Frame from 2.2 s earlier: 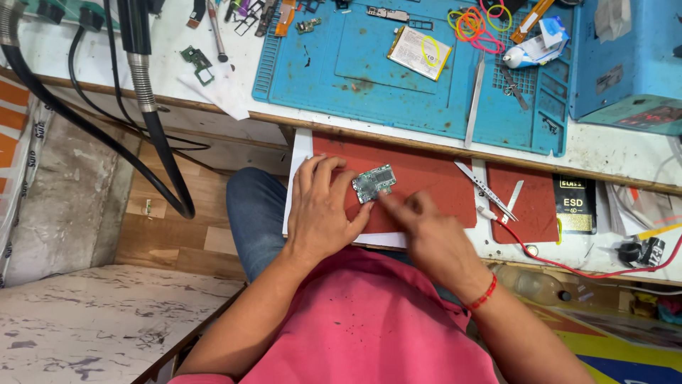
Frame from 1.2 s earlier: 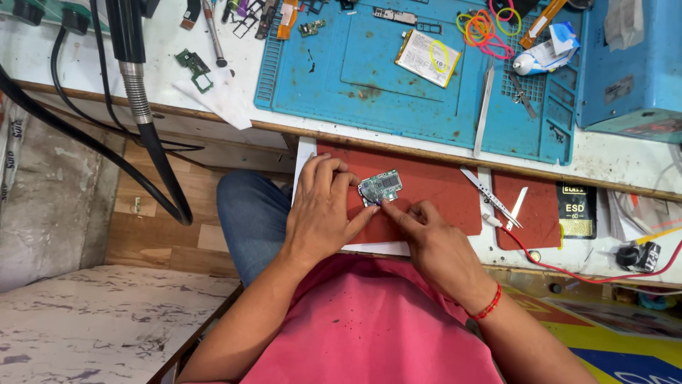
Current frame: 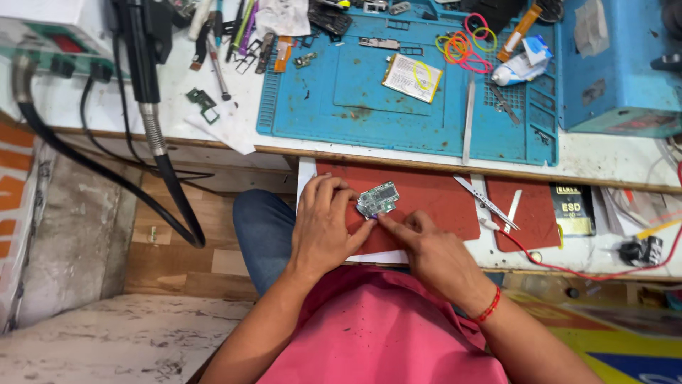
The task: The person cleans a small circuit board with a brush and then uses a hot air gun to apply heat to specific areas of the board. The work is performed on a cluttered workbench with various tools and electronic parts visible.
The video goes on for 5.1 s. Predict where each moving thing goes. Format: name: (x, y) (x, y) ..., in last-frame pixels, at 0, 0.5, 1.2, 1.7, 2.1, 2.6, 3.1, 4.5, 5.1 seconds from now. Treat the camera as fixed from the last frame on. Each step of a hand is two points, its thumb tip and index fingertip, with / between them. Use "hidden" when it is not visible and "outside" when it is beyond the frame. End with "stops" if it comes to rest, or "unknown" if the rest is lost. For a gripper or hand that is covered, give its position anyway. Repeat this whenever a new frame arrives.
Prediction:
small dark cleaning brush: (372, 211) (372, 207) (374, 211) (378, 205) (374, 210) (376, 208) (378, 208) (375, 208) (390, 181)
left hand: (368, 220)/(351, 194) (365, 222)/(347, 195) (370, 224)/(351, 198) (370, 220)/(351, 193) (370, 220)/(352, 191) (373, 222)/(357, 173) (375, 220)/(357, 181) (372, 218)/(359, 187) (374, 220)/(359, 188)
right hand: (405, 243)/(380, 210) (412, 238)/(384, 208) (421, 238)/(384, 214) (421, 239)/(388, 206) (413, 240)/(383, 211) (416, 239)/(383, 205) (420, 240)/(387, 209) (415, 238)/(385, 210) (427, 221)/(401, 189)

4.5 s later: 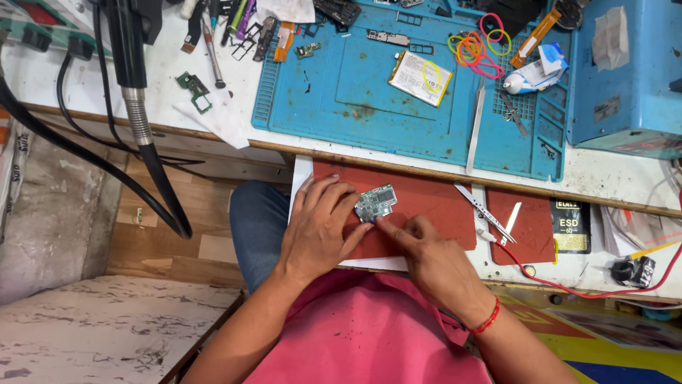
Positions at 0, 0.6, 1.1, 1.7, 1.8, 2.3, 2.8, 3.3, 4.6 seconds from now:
small dark cleaning brush: (371, 214) (389, 188) (387, 190) (376, 208) (392, 190) (394, 191) (391, 187) (391, 187) (371, 210)
right hand: (411, 249)/(382, 218) (424, 231)/(400, 197) (423, 229)/(400, 197) (415, 239)/(385, 210) (427, 228)/(404, 197) (426, 234)/(404, 199) (425, 233)/(401, 197) (425, 230)/(400, 197) (406, 243)/(379, 211)

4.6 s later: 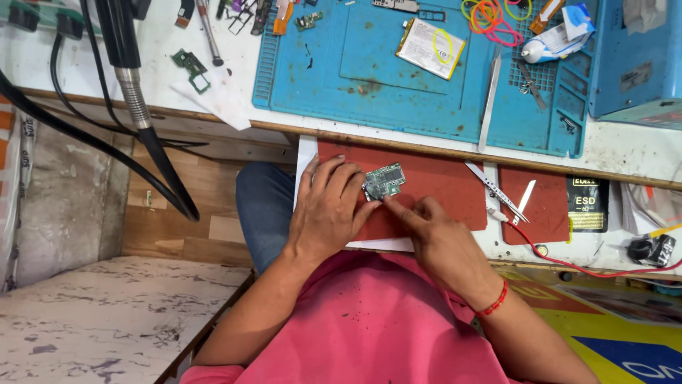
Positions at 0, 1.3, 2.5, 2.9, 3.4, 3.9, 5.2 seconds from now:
small dark cleaning brush: (378, 193) (398, 169) (382, 193) (398, 180) (402, 166) (391, 182) (383, 190)
right hand: (414, 227)/(387, 194) (433, 211)/(407, 175) (423, 231)/(392, 196) (430, 224)/(407, 188) (433, 209)/(410, 174) (427, 217)/(401, 185) (422, 227)/(392, 190)

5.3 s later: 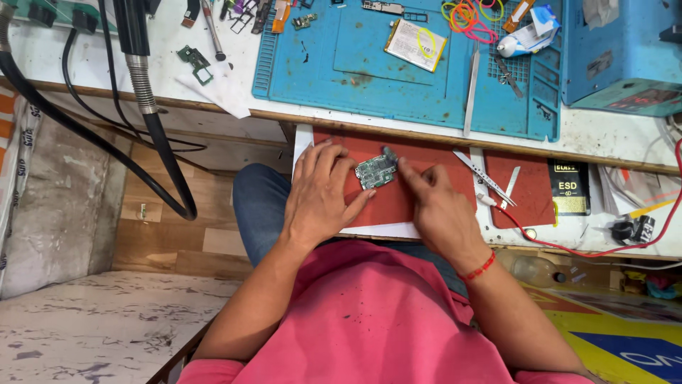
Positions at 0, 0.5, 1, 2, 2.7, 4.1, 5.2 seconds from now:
small dark cleaning brush: (392, 157) (394, 153) (389, 160) (394, 157) (387, 174) (383, 177) (378, 185)
right hand: (424, 202)/(402, 166) (424, 196)/(404, 162) (422, 198)/(401, 169) (425, 198)/(404, 167) (415, 213)/(394, 180) (421, 217)/(394, 179) (418, 217)/(384, 186)

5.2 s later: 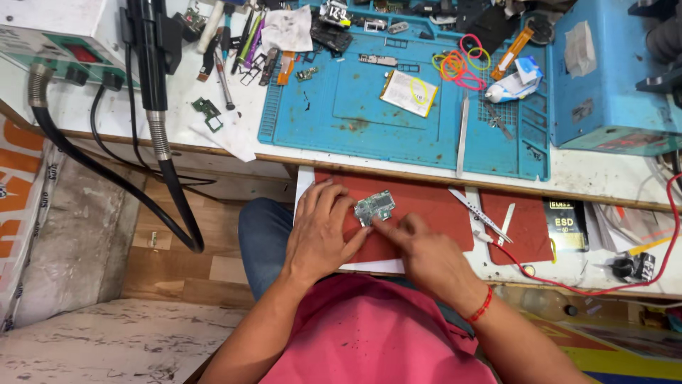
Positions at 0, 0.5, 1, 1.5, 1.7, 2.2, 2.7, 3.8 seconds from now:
small dark cleaning brush: (369, 215) (368, 213) (374, 208) (380, 199) (370, 211) (372, 210) (371, 213) (390, 186)
right hand: (408, 247)/(375, 216) (407, 247)/(378, 218) (413, 242)/(385, 209) (415, 233)/(391, 205) (408, 240)/(376, 211) (414, 242)/(384, 214) (410, 245)/(382, 217) (426, 230)/(399, 195)

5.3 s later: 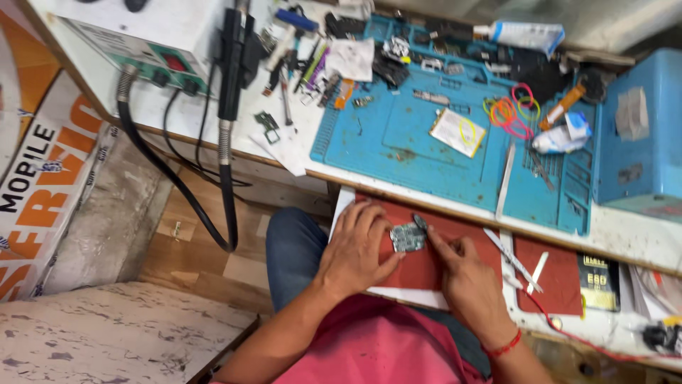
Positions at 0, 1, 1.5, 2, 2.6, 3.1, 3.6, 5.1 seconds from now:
small dark cleaning brush: (422, 224) (417, 226) (420, 227) (427, 226) (406, 244) stops
right hand: (450, 269)/(432, 233) (450, 270)/(427, 235) (447, 266)/(428, 233) (454, 265)/(434, 233) (436, 285)/(414, 248) (438, 286)/(414, 248) (440, 278)/(412, 243) (435, 279)/(412, 243)

